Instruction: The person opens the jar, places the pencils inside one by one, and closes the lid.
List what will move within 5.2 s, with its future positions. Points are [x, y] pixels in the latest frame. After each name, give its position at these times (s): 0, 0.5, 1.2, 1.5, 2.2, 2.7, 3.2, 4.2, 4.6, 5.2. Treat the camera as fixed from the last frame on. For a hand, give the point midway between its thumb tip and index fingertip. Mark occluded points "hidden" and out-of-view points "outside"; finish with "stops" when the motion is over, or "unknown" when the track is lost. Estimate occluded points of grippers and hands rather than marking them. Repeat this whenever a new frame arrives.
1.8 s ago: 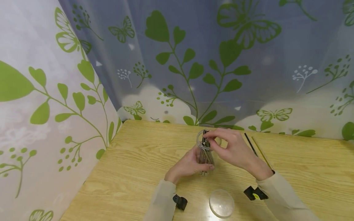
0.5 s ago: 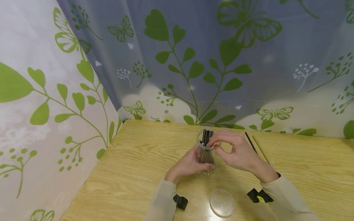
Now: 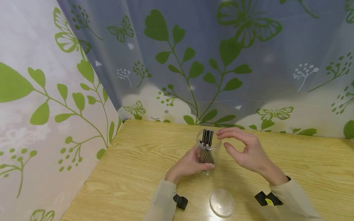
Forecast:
yellow pencil: [266, 158] [266, 158] [266, 158] [266, 158] [266, 158] [267, 158] [269, 159] [273, 153] [269, 147] [268, 138]
right hand: [220, 140] [234, 139] [254, 139] [259, 140] [256, 143] [256, 145] [257, 144] [265, 134] [266, 130] [268, 124]

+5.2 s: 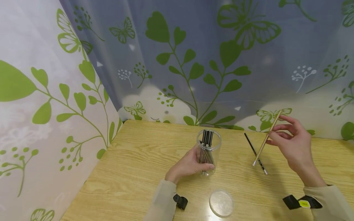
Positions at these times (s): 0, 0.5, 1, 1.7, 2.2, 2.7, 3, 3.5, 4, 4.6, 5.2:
yellow pencil: [267, 138] [267, 133] [266, 129] [261, 120] [247, 118] [233, 122] [226, 125] [219, 128] [215, 132] [208, 137] [206, 139]
right hand: [267, 124] [269, 121] [270, 119] [267, 112] [252, 111] [236, 116] [230, 117] [221, 118] [213, 123] [206, 130] [205, 133]

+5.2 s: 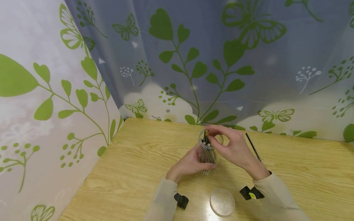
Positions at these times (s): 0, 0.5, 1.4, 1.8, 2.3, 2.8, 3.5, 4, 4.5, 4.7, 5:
black pencil: [257, 153] [257, 153] [257, 153] [257, 153] [257, 153] [257, 153] [257, 153] [257, 153] [261, 155] [262, 156] [263, 157]
right hand: [207, 132] [207, 136] [213, 135] [220, 135] [233, 135] [244, 134] [250, 133] [248, 139] [247, 144] stops

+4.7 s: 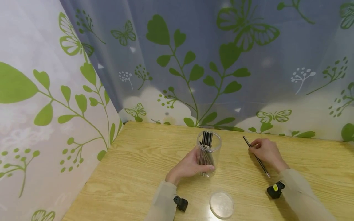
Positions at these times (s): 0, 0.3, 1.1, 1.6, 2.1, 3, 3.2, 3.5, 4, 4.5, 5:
black pencil: [257, 157] [257, 157] [257, 144] [255, 140] [251, 134] hidden hidden hidden hidden hidden hidden
right hand: [246, 146] [246, 146] [251, 132] [251, 127] [249, 124] [257, 117] [258, 115] [259, 112] [250, 111] [241, 111] [229, 118]

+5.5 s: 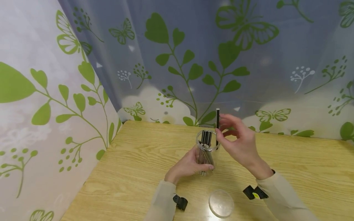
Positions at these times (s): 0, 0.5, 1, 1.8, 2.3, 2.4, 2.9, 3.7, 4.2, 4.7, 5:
black pencil: [217, 130] [215, 131] [215, 132] [209, 138] [207, 139] [207, 141] [205, 145] hidden hidden hidden hidden
right hand: [217, 123] [215, 121] [213, 123] [207, 132] [206, 133] [206, 134] [205, 137] [207, 140] [208, 142] [209, 139] [217, 139]

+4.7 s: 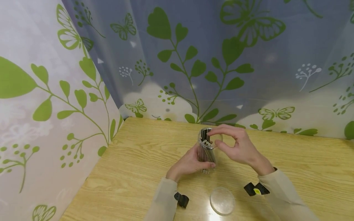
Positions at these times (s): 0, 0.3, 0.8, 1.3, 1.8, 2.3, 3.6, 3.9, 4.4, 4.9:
round clear lid: [222, 201] [222, 201] [222, 201] [222, 201] [222, 201] [222, 201] [223, 201] [223, 201] [236, 182] [247, 150]
right hand: [211, 138] [220, 137] [230, 142] [235, 154] [234, 165] [232, 179] [221, 201] [223, 202] [235, 181] [247, 154]

